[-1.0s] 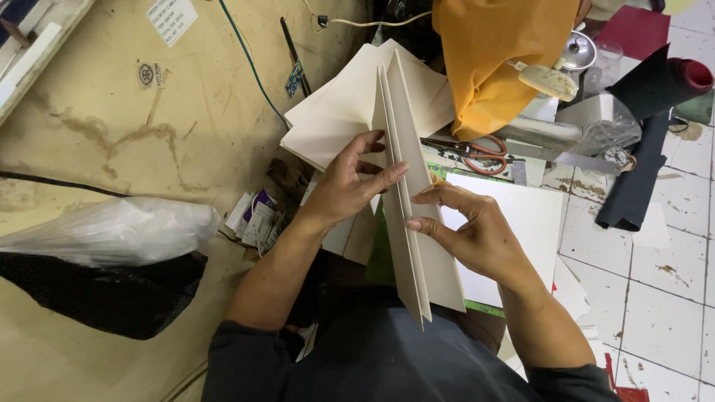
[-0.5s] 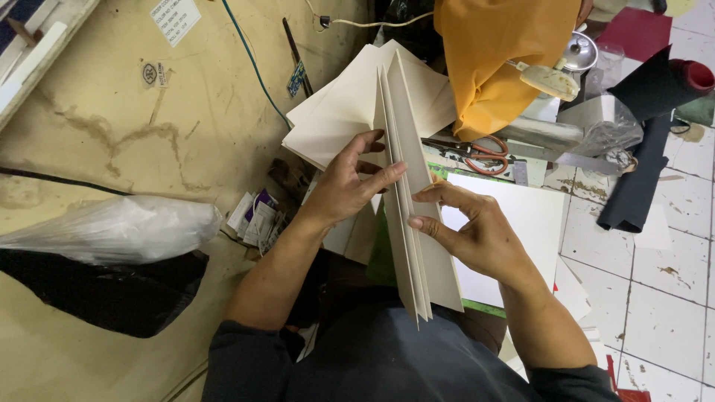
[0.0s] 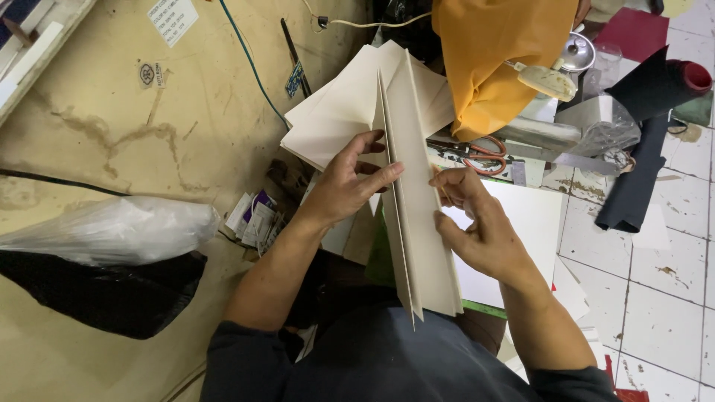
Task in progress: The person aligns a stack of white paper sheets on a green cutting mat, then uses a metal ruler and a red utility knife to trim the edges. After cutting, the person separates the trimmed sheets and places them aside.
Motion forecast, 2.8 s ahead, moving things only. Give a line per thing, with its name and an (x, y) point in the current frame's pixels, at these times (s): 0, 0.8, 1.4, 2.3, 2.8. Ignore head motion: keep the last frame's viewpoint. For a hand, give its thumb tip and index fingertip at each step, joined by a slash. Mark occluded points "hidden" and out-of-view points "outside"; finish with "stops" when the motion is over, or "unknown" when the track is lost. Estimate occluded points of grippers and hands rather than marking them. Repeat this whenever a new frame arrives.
stack of cream paper sheets: (422, 188) (416, 187) (424, 192) (590, 294) (589, 288)
cream paper sheet: (393, 201) (394, 202) (367, 212) (351, 131) (353, 106)
left hand: (404, 166)/(383, 132) (406, 165)/(380, 132) (352, 181)/(360, 165) (423, 138)/(413, 113) (401, 197)/(369, 150)
right hand: (439, 215)/(433, 187) (410, 225)/(405, 207) (455, 212)/(460, 168) (643, 339)/(667, 317) (653, 330)/(668, 305)

